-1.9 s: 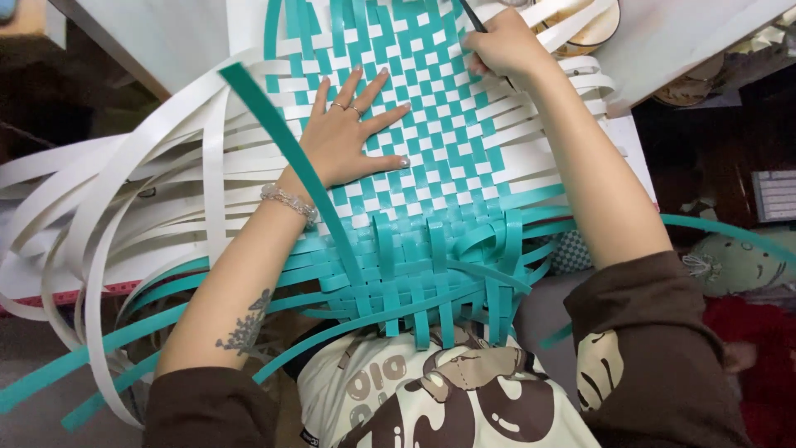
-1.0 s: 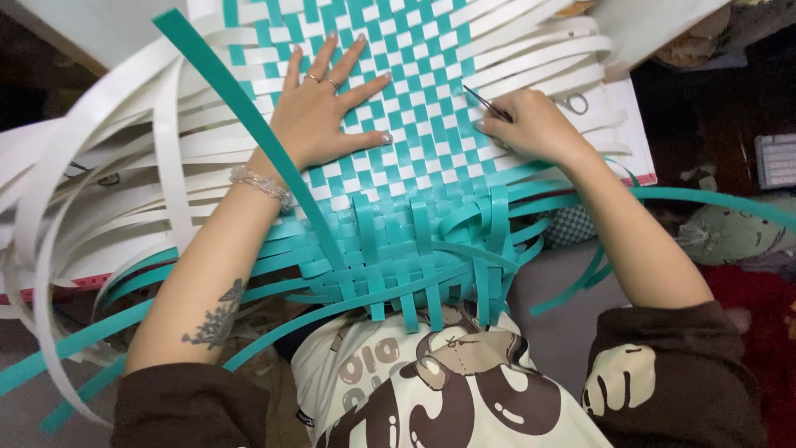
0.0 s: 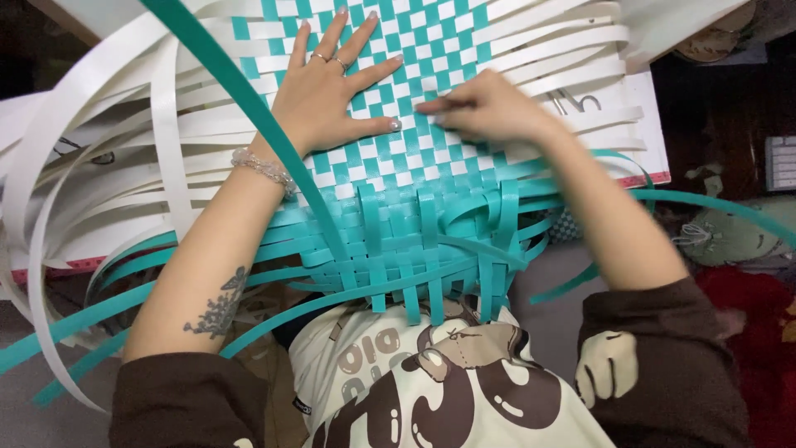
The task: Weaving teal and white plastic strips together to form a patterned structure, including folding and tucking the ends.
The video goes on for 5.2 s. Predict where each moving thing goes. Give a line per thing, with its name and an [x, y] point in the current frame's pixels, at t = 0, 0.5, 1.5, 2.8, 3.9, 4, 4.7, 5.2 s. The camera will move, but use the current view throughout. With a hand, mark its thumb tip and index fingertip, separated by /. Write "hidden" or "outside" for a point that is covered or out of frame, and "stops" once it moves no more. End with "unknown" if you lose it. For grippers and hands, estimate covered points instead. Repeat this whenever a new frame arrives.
black pen-shaped weaving tool: [458, 106] [510, 92] [440, 209] [414, 141] [420, 120] [426, 118] [477, 84] [508, 90]
left hand: [399, 127]/[401, 60] [390, 108]/[399, 62] [401, 123]/[395, 53] [377, 78]/[394, 45] [370, 73]/[394, 43] [371, 73]/[394, 44] [378, 82]/[391, 44] [375, 81]/[390, 45]
right hand: [445, 106]/[437, 109] [478, 79]/[470, 113] [432, 226]/[415, 207] [385, 157]/[378, 149] [390, 134]/[385, 129] [398, 128]/[391, 121] [445, 97]/[441, 92] [481, 98]/[476, 95]

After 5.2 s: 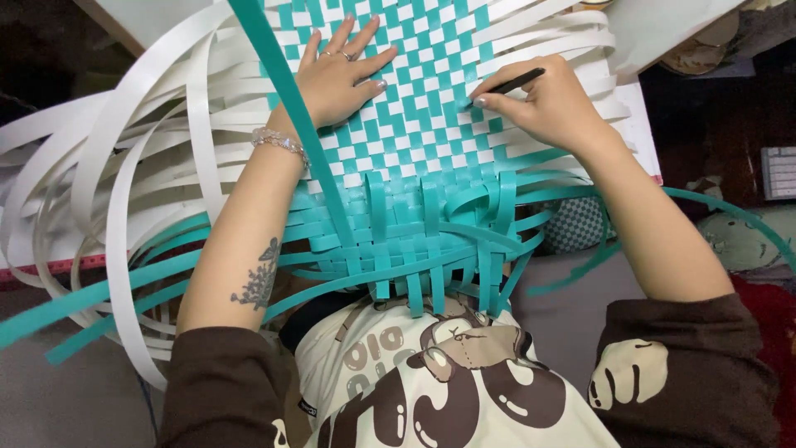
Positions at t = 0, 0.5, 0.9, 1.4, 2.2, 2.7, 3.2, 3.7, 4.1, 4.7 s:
black pen-shaped weaving tool: [504, 88] [502, 72] [511, 84] [468, 84] [415, 94] [400, 103] [360, 90] [353, 114] [385, 88] [408, 88]
left hand: [381, 83]/[396, 50] [381, 82]/[396, 50] [381, 82]/[396, 52] [381, 83]/[396, 51] [373, 80]/[394, 53] [374, 79]/[394, 53] [356, 25]/[373, 25] [354, 26]/[375, 23] [355, 26]/[377, 28] [359, 37]/[374, 27]
right hand: [479, 95]/[474, 93] [478, 77]/[475, 74] [485, 88]/[482, 86] [440, 93]/[435, 86] [393, 107]/[385, 98] [376, 118]/[372, 118] [339, 100]/[331, 93] [327, 126]/[329, 127] [361, 98]/[355, 92] [383, 95]/[379, 91]

